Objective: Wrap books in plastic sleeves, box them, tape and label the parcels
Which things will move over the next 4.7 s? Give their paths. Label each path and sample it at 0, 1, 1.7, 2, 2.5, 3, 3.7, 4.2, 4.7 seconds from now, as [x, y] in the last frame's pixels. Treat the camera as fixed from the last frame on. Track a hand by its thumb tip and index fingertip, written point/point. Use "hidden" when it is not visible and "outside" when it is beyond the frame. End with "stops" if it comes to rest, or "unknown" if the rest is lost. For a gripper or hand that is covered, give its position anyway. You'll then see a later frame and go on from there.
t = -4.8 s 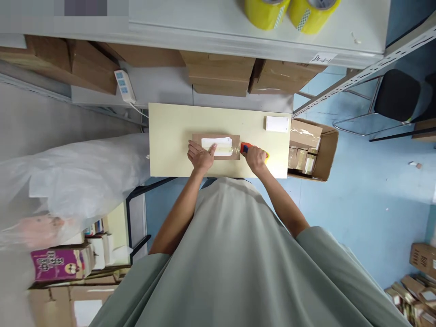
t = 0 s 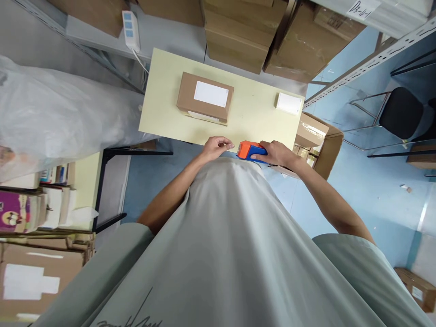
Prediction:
small brown cardboard box with white labels: [205, 98] [205, 98] [205, 98] [205, 98] [206, 98] [212, 102] [216, 102] [223, 107] [210, 112]
orange and blue tape dispenser: [253, 152] [259, 135] [259, 133] [259, 136] [258, 134] [237, 140] [265, 145] [250, 126] [221, 136]
left hand: [237, 145]/[233, 147] [216, 123]/[214, 126] [213, 124]/[210, 128] [217, 121]/[215, 130] [221, 111]/[219, 119] [216, 118]/[208, 118] [220, 119]/[212, 118] [219, 124]/[214, 114] [234, 117]/[211, 93]
right hand: [249, 156]/[260, 153] [254, 139]/[266, 133] [254, 138]/[265, 132] [254, 141]/[264, 134] [252, 139]/[260, 134] [232, 148]/[237, 141] [259, 150]/[264, 145] [248, 132]/[251, 127] [223, 139]/[218, 141]

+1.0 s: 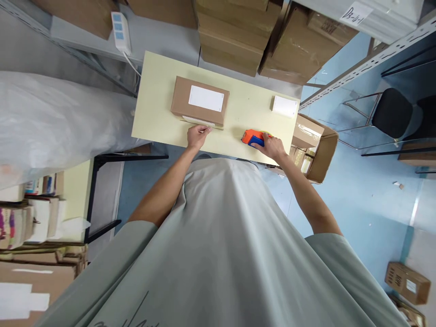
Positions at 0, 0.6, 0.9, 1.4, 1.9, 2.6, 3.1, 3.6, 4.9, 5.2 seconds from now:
small brown cardboard box with white labels: [200, 102] [200, 102] [200, 102] [201, 103] [208, 106] [211, 106] [218, 111] [205, 117] [196, 114] [196, 115]
orange and blue tape dispenser: [256, 139] [256, 140] [255, 144] [252, 142] [229, 148] [256, 152] [239, 134] [211, 144] hidden [235, 149]
left hand: [213, 127]/[210, 130] [209, 129]/[206, 132] [213, 126]/[211, 134] [217, 115]/[215, 123] [212, 122]/[204, 123] [217, 123]/[208, 122] [216, 128]/[210, 119] [231, 121]/[206, 97] [212, 141]/[218, 126] [206, 143]/[217, 130]
right hand: [251, 142]/[263, 136] [251, 141]/[261, 136] [251, 145]/[261, 137] [249, 143]/[257, 138] [229, 152]/[234, 145] [256, 153]/[261, 148] [245, 136]/[248, 130] [220, 143]/[215, 145] unknown

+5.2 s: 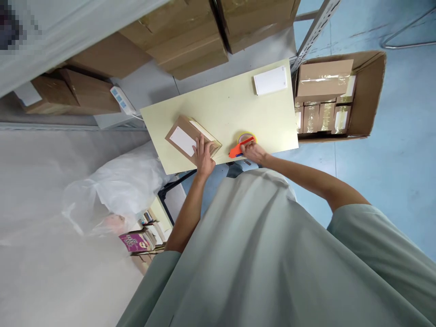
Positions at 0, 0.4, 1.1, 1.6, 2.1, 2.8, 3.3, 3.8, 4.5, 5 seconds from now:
small brown cardboard box with white labels: [192, 140] [193, 140] [188, 138] [189, 137] [183, 143] [183, 143] [183, 143] [190, 143] [186, 137] [191, 135]
orange and blue tape dispenser: [242, 145] [236, 130] [227, 137] [240, 122] [204, 97] outside outside outside stops
left hand: [210, 160]/[214, 143] [211, 161]/[215, 143] [208, 159]/[214, 146] [215, 154]/[216, 145] [193, 124]/[182, 108] [59, 64]/[32, 21] [128, 115]/[131, 101] [177, 118]/[184, 119] [161, 130]/[169, 140] [181, 140]/[184, 142]
right hand: [246, 150]/[244, 147] [233, 137]/[237, 133] [221, 145]/[224, 141] [234, 127]/[243, 124] [201, 107]/[211, 98] outside outside [214, 141]/[217, 144] [217, 137]/[216, 138] [208, 133]/[219, 145]

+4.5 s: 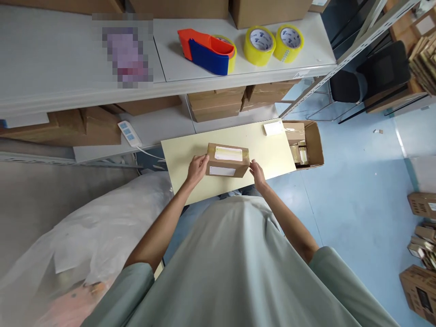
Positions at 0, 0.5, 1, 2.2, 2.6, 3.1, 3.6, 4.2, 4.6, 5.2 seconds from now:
small brown cardboard box with white labels: [228, 160] [228, 160] [228, 160] [257, 142] stops
white adhesive label: [273, 128] [273, 128] [273, 128] [273, 128] [273, 128] [268, 128] [270, 127] [271, 126] [273, 125] [286, 120]
left hand: [207, 154]/[208, 164] [217, 165]/[214, 167] [216, 161]/[212, 170] [233, 168]/[223, 157] [262, 137]/[258, 128] [261, 136]/[260, 133] [263, 134]/[261, 130] [265, 130]/[263, 128] [268, 128]/[268, 127] [278, 128]/[278, 122]
right hand: [253, 159]/[246, 162] [247, 156]/[250, 166] [243, 156]/[250, 167] [268, 151]/[265, 148] [278, 129]/[276, 130] [275, 130]/[274, 130] [277, 127]/[277, 131] [277, 128]/[278, 132] [274, 130]/[276, 123] [287, 118]/[285, 119]

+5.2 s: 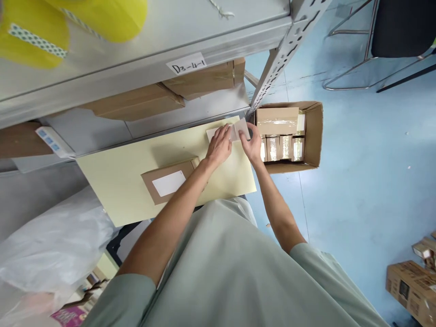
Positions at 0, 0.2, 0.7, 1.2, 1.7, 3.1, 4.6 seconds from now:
white adhesive label: [241, 130] [248, 129] [249, 129] [258, 138] [250, 151] [64, 263] [28, 303]
left hand: [231, 141]/[234, 127] [230, 144]/[235, 129] [231, 147]/[236, 129] [234, 149]/[236, 129] [233, 170]/[233, 163] [19, 303]/[69, 280] outside/[3, 319]
right hand: [240, 128]/[243, 124] [252, 124]/[250, 129] [255, 126]/[253, 130] [265, 136]/[261, 138] [259, 150]/[255, 151] [97, 259]/[97, 258] [57, 293]/[65, 275]

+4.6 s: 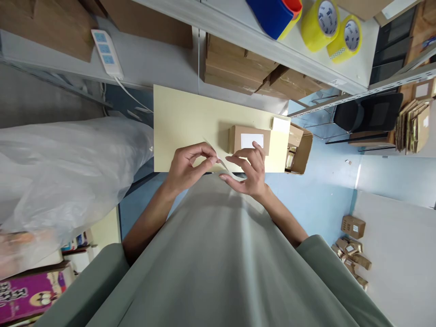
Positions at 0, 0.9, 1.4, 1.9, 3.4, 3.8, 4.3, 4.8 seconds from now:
white adhesive label: [221, 162] [220, 167] [225, 153] [251, 136] [238, 143] [260, 138] [283, 144] [275, 141]
pale label backing paper: hidden hidden [205, 151] [178, 139] hidden hidden hidden hidden
left hand: [219, 158]/[214, 163] [217, 166]/[218, 170] [192, 154]/[194, 155] [168, 140]/[168, 142] unknown
right hand: [216, 171]/[222, 160] [221, 163]/[220, 165] [240, 151]/[242, 158] [249, 141]/[251, 149] [252, 144]/[252, 150] [270, 139]/[266, 146] [289, 138]/[282, 145] [287, 140]/[282, 145]

